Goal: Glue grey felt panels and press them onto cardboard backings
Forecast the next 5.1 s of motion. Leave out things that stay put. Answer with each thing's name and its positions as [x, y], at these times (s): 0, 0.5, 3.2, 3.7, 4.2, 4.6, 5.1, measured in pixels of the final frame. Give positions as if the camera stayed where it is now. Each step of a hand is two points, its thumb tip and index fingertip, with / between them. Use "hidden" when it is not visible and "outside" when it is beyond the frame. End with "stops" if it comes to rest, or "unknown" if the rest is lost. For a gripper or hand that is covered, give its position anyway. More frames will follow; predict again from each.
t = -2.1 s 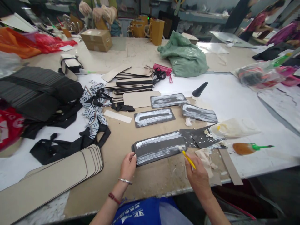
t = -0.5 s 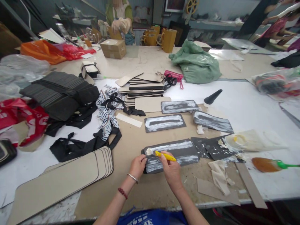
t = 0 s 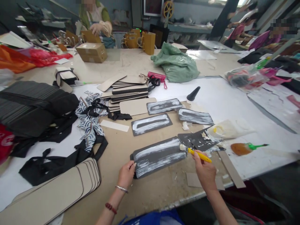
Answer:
yellow-handled glue brush: [195, 153] [172, 162] [239, 135] [223, 133] [223, 147] [152, 153] [178, 146]
right hand: [195, 154]/[194, 151] [174, 162]/[172, 158] [242, 136]/[238, 136] [223, 134]/[220, 132] [219, 147]/[218, 147] [153, 153]/[154, 151] [178, 145]/[178, 145]

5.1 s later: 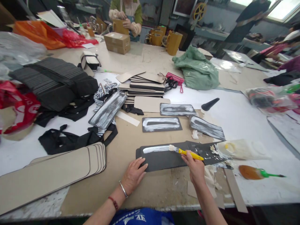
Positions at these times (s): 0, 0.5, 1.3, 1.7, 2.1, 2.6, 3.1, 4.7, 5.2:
yellow-handled glue brush: [186, 153] [189, 161] [201, 165] [208, 167] [160, 163] [190, 160] [179, 167] hidden [190, 169]
grey felt panel: [164, 156] [164, 156] [164, 156] [164, 156] [164, 156] [164, 156] [164, 156] [133, 121] [102, 114]
left hand: [143, 171]/[147, 166] [141, 165]/[146, 159] [144, 171]/[147, 163] [144, 171]/[147, 164] [144, 171]/[145, 166] [145, 169]/[146, 164] [140, 161]/[142, 157] [109, 135]/[110, 140] unknown
right hand: [187, 152]/[186, 152] [190, 162]/[189, 159] unknown

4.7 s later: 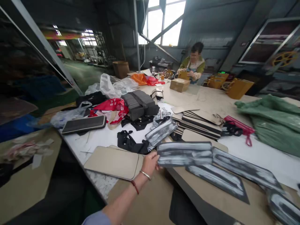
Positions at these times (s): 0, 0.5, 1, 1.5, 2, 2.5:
grey felt panel: [185, 154] [158, 134] [144, 124] stops
grey felt panel: [202, 201] [202, 201] [202, 201] [198, 192] outside outside

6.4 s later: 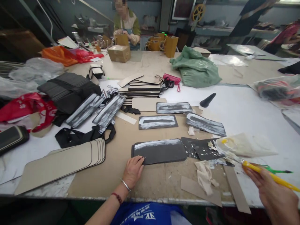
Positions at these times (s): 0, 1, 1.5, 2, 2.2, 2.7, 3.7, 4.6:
yellow-handled glue brush: [265, 174] [157, 164] [198, 160] [182, 152] [177, 156] [165, 160] [146, 157] [178, 149]
left hand: [141, 165]/[145, 160] [135, 155]/[142, 154] [140, 160]/[143, 157] [141, 160]/[144, 157] [141, 160]/[144, 157] [129, 158]/[133, 156] [133, 158]/[132, 160] [134, 158]/[134, 161]
right hand: [257, 166]/[253, 167] [157, 163]/[159, 162] [197, 160]/[198, 160] [181, 155]/[178, 150] [178, 159]/[175, 152] [166, 162]/[165, 158] [147, 156]/[147, 155] [177, 148]/[177, 147]

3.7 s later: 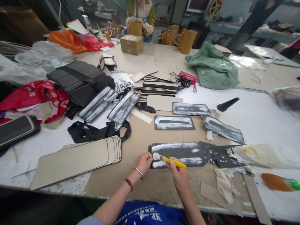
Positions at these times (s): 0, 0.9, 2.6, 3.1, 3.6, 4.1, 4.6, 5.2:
yellow-handled glue brush: [169, 161] [202, 155] hidden hidden [204, 163] [172, 150] [215, 155] [281, 164]
grey felt panel: [177, 155] [177, 155] [71, 100] [62, 111] [54, 123] stops
left hand: [151, 159]/[151, 162] [154, 160]/[153, 163] [49, 122]/[48, 125] unknown
right hand: [173, 161]/[170, 159] [202, 154]/[199, 153] unknown

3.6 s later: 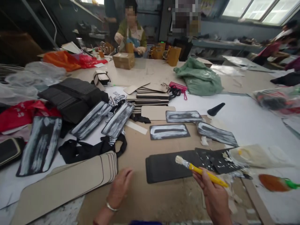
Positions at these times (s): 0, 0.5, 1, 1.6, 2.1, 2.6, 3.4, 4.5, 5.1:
yellow-handled glue brush: [201, 171] [169, 160] [211, 161] [271, 163] [251, 158] [214, 170] [213, 176] [187, 168] [165, 164]
left hand: [128, 171]/[130, 170] [160, 179]/[165, 176] [156, 179]/[165, 176] [158, 179]/[165, 176] [159, 178]/[167, 175] [155, 178]/[163, 174] [149, 173]/[158, 169] [149, 179]/[157, 175] [149, 182]/[156, 176]
right hand: [203, 172]/[200, 169] [171, 158]/[170, 159] unknown

